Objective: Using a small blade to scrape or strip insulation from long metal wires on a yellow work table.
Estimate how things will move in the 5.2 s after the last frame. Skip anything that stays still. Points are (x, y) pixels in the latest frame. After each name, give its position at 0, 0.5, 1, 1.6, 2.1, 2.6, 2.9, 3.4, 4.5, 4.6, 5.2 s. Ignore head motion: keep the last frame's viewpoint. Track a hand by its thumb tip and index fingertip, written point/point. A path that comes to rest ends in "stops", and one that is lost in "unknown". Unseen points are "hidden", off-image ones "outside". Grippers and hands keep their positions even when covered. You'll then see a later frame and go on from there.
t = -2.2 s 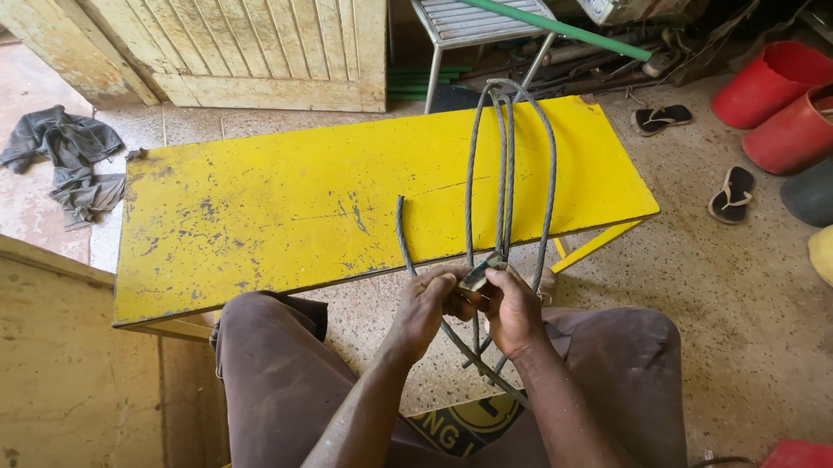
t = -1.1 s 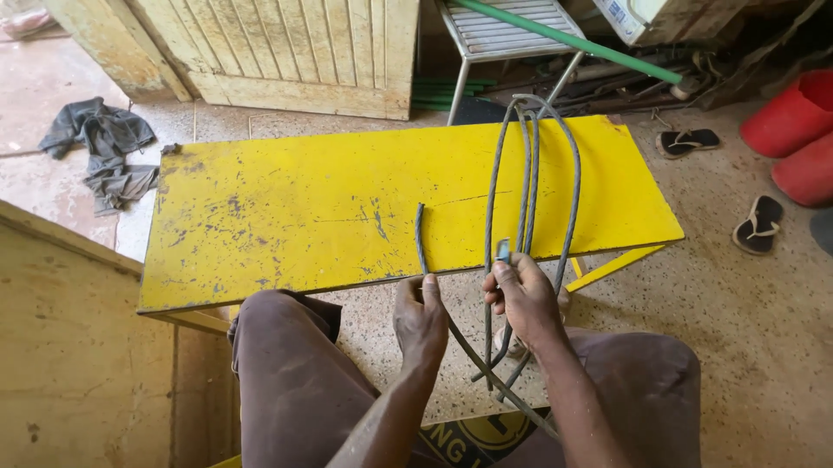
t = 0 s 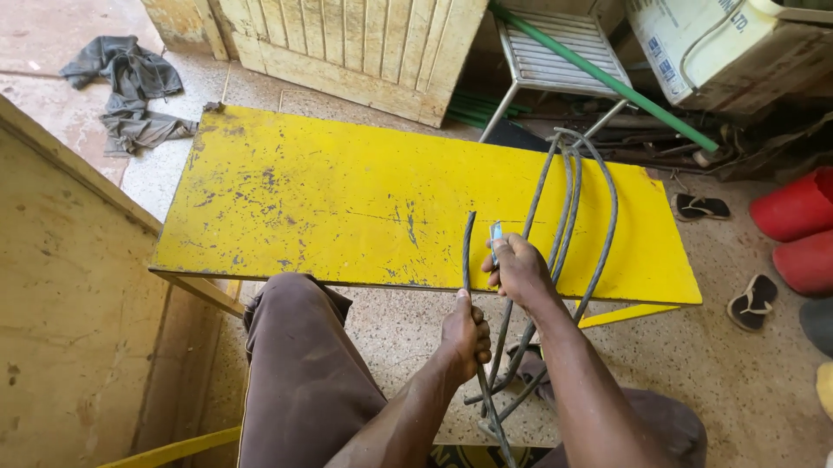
small metal utility knife: (496, 237) (477, 216) (486, 211) (469, 210) (467, 209) (469, 213) (468, 213) (465, 213) (465, 226) (464, 229) (462, 241)
long grey cable: (480, 371) (485, 367) (479, 361) (489, 349) (488, 352) (494, 357) (492, 356) (496, 359) (497, 364) stops
left hand: (461, 291)/(475, 316) (457, 286)/(480, 307) (453, 279)/(469, 303) (453, 277)/(476, 299) (453, 278)/(475, 299) (453, 284)/(477, 301) (453, 282)/(476, 302) (460, 282)/(483, 306) stops
right hand: (501, 240)/(490, 249) (477, 215)/(474, 227) (488, 210)/(486, 219) (472, 206)/(470, 220) (470, 208)/(478, 223) (469, 218)/(474, 224) (468, 218)/(472, 224) (467, 218)/(470, 227) (464, 231)/(468, 240) (464, 232)/(468, 241) (461, 247)/(466, 257)

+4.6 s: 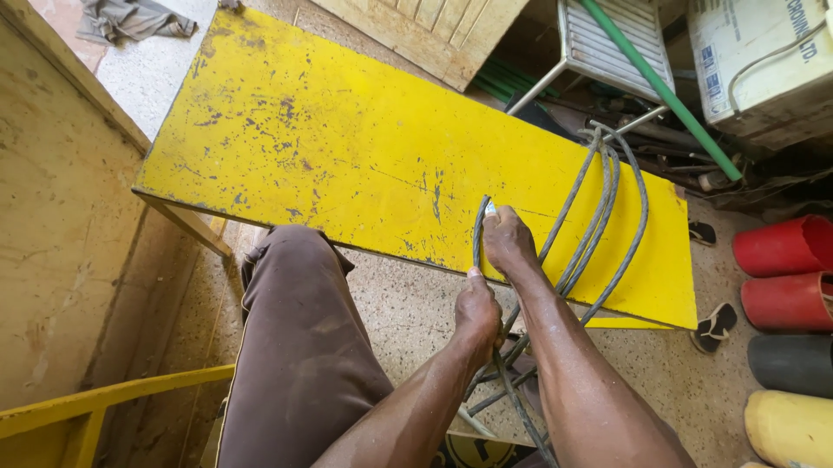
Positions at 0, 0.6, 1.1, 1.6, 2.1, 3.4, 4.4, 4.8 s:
small metal utility knife: (491, 212) (487, 225) (488, 238) (490, 242) (485, 215) (475, 240) (488, 247) (485, 227)
long grey cable: (500, 361) (498, 362) (493, 361) (485, 354) (479, 321) (468, 299) (478, 274) (476, 243)
left hand: (473, 269)/(495, 300) (469, 270)/(492, 302) (468, 268)/(490, 303) (470, 265)/(489, 296) (470, 305)/(495, 329) (471, 299)/(489, 319) (472, 274)/(492, 296) (467, 299)/(490, 322)
right hand: (491, 216)/(490, 225) (487, 232)/(487, 243) (488, 246)/(489, 257) (489, 251)/(489, 264) (487, 213)/(487, 235) (477, 242)/(476, 253) (484, 253)/(485, 263) (489, 223)/(488, 239)

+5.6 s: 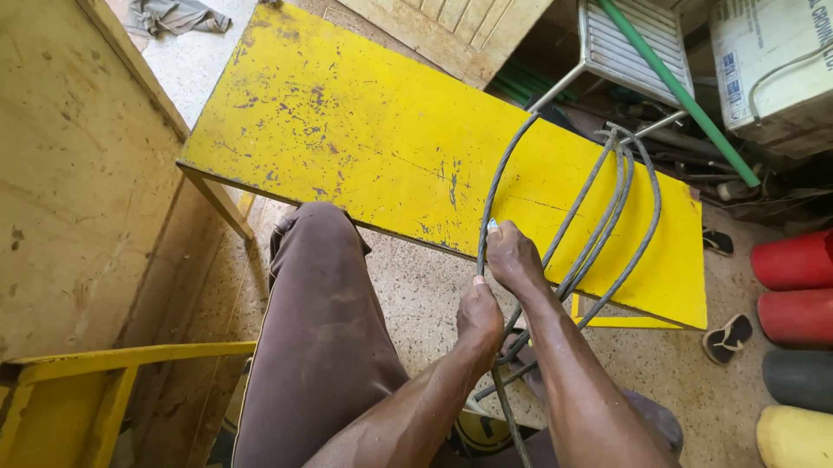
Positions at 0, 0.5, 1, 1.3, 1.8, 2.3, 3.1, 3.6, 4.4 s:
small metal utility knife: (493, 227) (490, 253) (491, 218) (490, 230) (488, 244) (487, 273) (490, 248) (488, 279) (493, 248)
long grey cable: (484, 224) (484, 228) (486, 202) (490, 193) (489, 194) (490, 192) (501, 173) (500, 177) (509, 174)
left hand: (485, 280)/(495, 300) (484, 282)/(497, 298) (474, 296)/(498, 318) (484, 294)/(507, 324) (486, 294)/(507, 320) (485, 291)/(498, 315) (482, 307)/(501, 332) (481, 305)/(499, 330) (483, 311)/(501, 339)
right hand: (492, 236)/(490, 246) (489, 256)/(489, 269) (493, 219)/(497, 239) (488, 236)/(487, 248) (489, 249)/(489, 261) (487, 279)/(487, 292) (490, 253)/(491, 269) (487, 282)/(488, 294) (495, 252)/(493, 265)

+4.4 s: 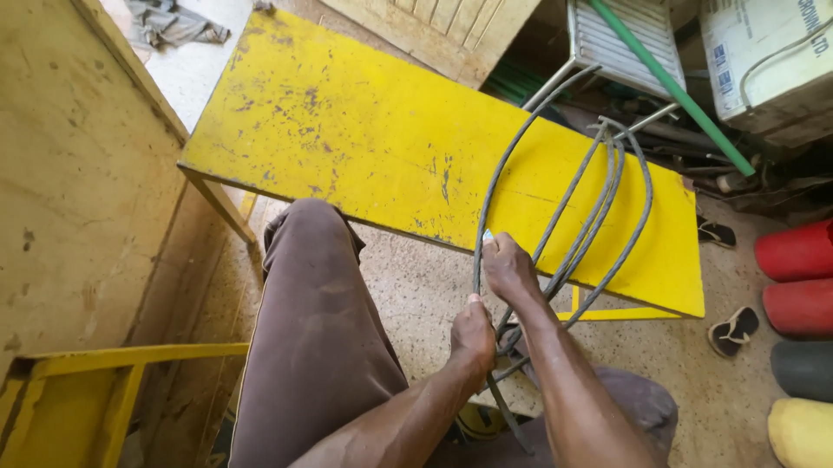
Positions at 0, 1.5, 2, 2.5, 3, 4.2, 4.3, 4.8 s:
small metal utility knife: (488, 239) (488, 269) (499, 243) (492, 228) (493, 227) (490, 236) (489, 239) (490, 254)
long grey cable: (501, 166) (505, 149) (508, 142) (507, 142) (506, 143) (502, 146) (501, 146) (500, 153)
left hand: (479, 301)/(498, 328) (474, 282)/(485, 310) (473, 278)/(483, 298) (478, 276)/(486, 295) (477, 274)/(488, 295) stops
right hand: (489, 243)/(489, 256) (486, 272)/(488, 289) (499, 251)/(491, 262) (492, 232)/(487, 245) (492, 232)/(487, 245) (490, 241)/(492, 255) (489, 244)/(492, 258) (489, 259)/(493, 274)

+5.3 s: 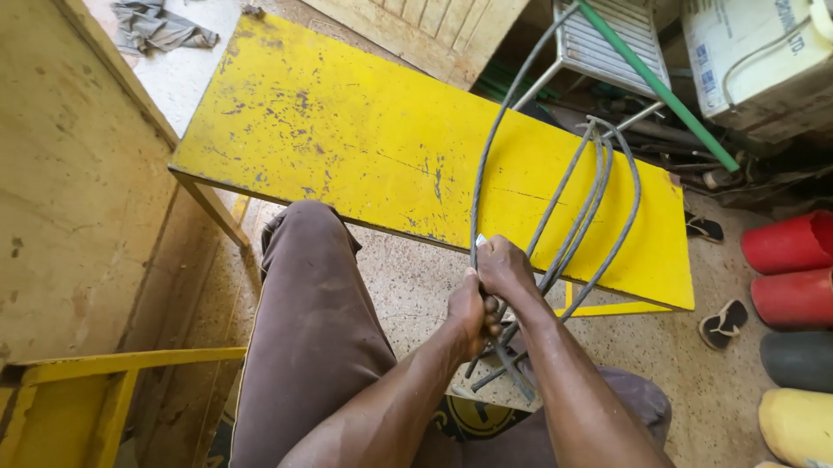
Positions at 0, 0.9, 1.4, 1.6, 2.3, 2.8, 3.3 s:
small metal utility knife: (482, 243) (479, 221) (474, 243) (474, 253) (478, 263) (509, 294) (508, 306)
long grey cable: (491, 138) (490, 134) (491, 129) (496, 123) (511, 129) (511, 150) (534, 157)
left hand: (468, 271)/(488, 290) (462, 281)/(481, 299) (463, 278)/(479, 299) (465, 278)/(481, 300) (464, 273)/(482, 297) (481, 279)/(499, 312) (507, 210)/(495, 238)
right hand: (479, 243)/(483, 257) (477, 228)/(478, 240) (473, 247)/(476, 261) (473, 257)/(477, 271) (477, 268)/(476, 282) (506, 289)/(494, 301) (512, 305)/(500, 314)

